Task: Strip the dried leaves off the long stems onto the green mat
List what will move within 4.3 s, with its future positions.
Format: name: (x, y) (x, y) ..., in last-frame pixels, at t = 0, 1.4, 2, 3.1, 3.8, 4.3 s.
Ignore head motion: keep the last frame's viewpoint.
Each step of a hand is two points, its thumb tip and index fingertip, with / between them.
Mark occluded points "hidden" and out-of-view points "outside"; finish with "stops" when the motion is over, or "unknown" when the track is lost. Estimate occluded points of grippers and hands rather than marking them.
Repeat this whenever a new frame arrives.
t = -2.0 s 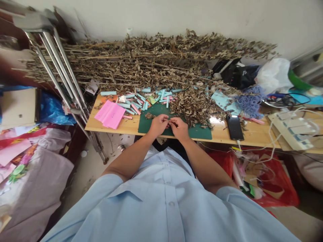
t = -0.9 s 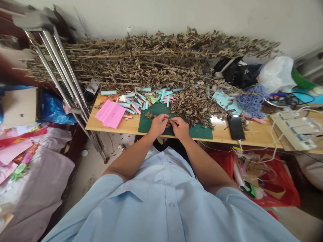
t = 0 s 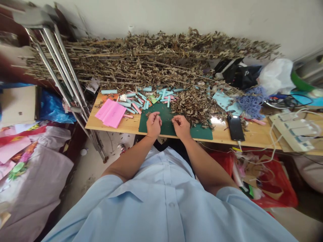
small dried leafy sprig: hidden hidden (175, 110) (169, 116) (168, 114) (166, 114)
left hand: (159, 115)/(160, 114) (163, 116)/(164, 115) (166, 116)/(167, 114) (168, 117)/(169, 114) (164, 114)/(164, 111) (163, 113)/(163, 111)
right hand: (173, 120)/(174, 118) (174, 115)/(171, 109) (178, 109)/(178, 105) (171, 116)/(172, 113) (174, 116)/(172, 109) (172, 116)/(168, 110)

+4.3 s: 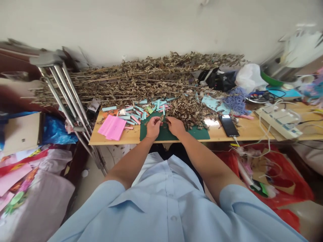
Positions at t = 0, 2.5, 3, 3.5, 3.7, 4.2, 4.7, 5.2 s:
left hand: (160, 121)/(160, 119) (164, 122)/(163, 121) (163, 123)/(163, 121) (163, 122)/(162, 121) (164, 123)/(163, 121) stops

